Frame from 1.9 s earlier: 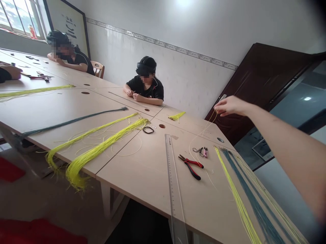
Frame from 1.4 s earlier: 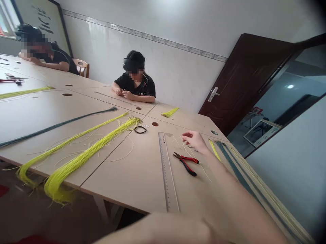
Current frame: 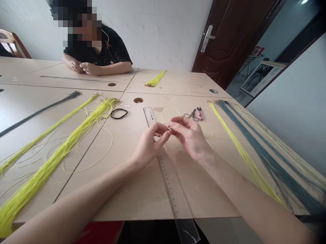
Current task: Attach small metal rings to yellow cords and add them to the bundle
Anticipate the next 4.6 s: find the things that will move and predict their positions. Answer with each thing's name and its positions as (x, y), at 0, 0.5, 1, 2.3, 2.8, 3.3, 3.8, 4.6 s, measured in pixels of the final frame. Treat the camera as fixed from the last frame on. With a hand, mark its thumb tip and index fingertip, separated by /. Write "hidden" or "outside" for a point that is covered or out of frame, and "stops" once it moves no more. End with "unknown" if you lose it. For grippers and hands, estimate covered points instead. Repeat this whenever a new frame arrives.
long thin yellow cord: (170, 130) (167, 128) (166, 126) (178, 181) stops
left hand: (171, 131)/(169, 134) (167, 126)/(166, 131) (165, 121)/(163, 127) (169, 131)/(170, 136) (168, 128)/(169, 130) (173, 132)/(173, 139) (173, 131)/(171, 138) (170, 134)/(167, 141)
right hand: (170, 124)/(171, 123) (171, 123)/(171, 120) (170, 130)/(166, 128) (172, 130)/(171, 142) (170, 131)/(170, 139) (171, 128)/(168, 131) (170, 128)/(170, 132) (170, 129)/(170, 134)

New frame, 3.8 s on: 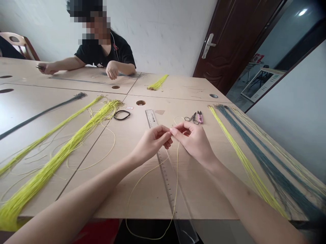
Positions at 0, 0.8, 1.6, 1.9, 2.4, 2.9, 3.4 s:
left hand: (175, 132)/(173, 139) (171, 134)/(169, 141) (169, 135)/(169, 141) stops

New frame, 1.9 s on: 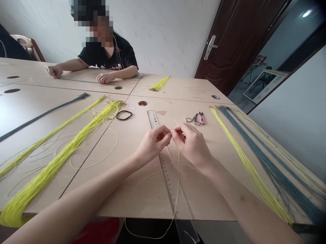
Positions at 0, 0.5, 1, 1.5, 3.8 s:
long thin yellow cord: (178, 179) (178, 179) (178, 177) (178, 175) (179, 150)

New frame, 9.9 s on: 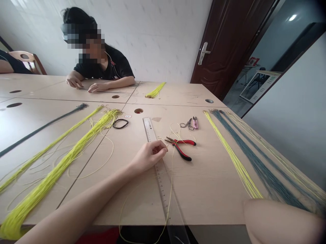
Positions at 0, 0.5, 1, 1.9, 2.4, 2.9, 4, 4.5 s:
long thin yellow cord: (171, 186) (170, 187) (169, 199) (168, 192) (130, 207) (133, 188) (142, 186) (142, 185)
short pale yellow cord piece: (175, 134) (175, 134) (175, 134) (175, 134) (175, 134) (175, 134) (167, 72) (169, 51)
left hand: (166, 149)/(165, 154) (166, 149)/(164, 154) (163, 143)/(160, 149) (150, 128)/(151, 135) (144, 125)/(146, 129) (133, 120)/(136, 122) (141, 123)/(143, 129) (141, 124)/(143, 129)

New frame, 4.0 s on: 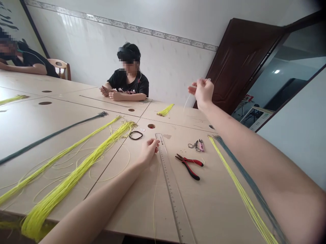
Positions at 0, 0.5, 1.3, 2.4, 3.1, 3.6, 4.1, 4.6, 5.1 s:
long thin yellow cord: (154, 200) (154, 199) (154, 204) (160, 198) (160, 198) (169, 209) (167, 199) (182, 195) (179, 194)
short pale yellow cord piece: (186, 102) (191, 89) (176, 134) stops
red and black pliers: (188, 165) (188, 165) (188, 163) (191, 164) (190, 164) (186, 166) (192, 161) (189, 166) (194, 157)
left hand: (160, 139)/(160, 144) (159, 139)/(159, 144) (169, 145)/(167, 151) (182, 161)/(181, 167) (182, 160)/(180, 167) (182, 174)/(178, 181) (175, 153)/(171, 161) (181, 155)/(181, 159) (181, 153)/(180, 157)
right hand: (200, 80)/(194, 81) (199, 53)/(194, 57) (188, 174)/(191, 165) (193, 166)/(192, 161) (192, 167)/(190, 164) (187, 174)/(191, 174) (188, 168)/(194, 172) (187, 172)/(190, 173) (191, 163)/(192, 159)

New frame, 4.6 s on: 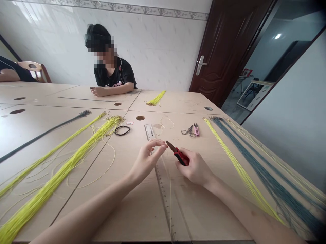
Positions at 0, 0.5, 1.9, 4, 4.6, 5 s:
long thin yellow cord: (170, 190) (167, 189) (168, 200) (137, 207) (164, 190) (164, 185)
red and black pliers: (179, 155) (185, 144) (188, 147) stops
clear plastic ruler: (165, 183) (165, 183) (165, 183) (218, 152) (226, 164) (212, 158)
left hand: (167, 145)/(168, 149) (167, 143)/(167, 148) (171, 158)/(172, 162) (143, 130)/(143, 135) (168, 155)/(167, 163) (169, 159)/(169, 164)
right hand: (177, 163)/(181, 163) (183, 151)/(184, 147) (175, 154)/(175, 158) (228, 219)/(208, 218) (188, 164)/(189, 156) (192, 162)/(189, 157)

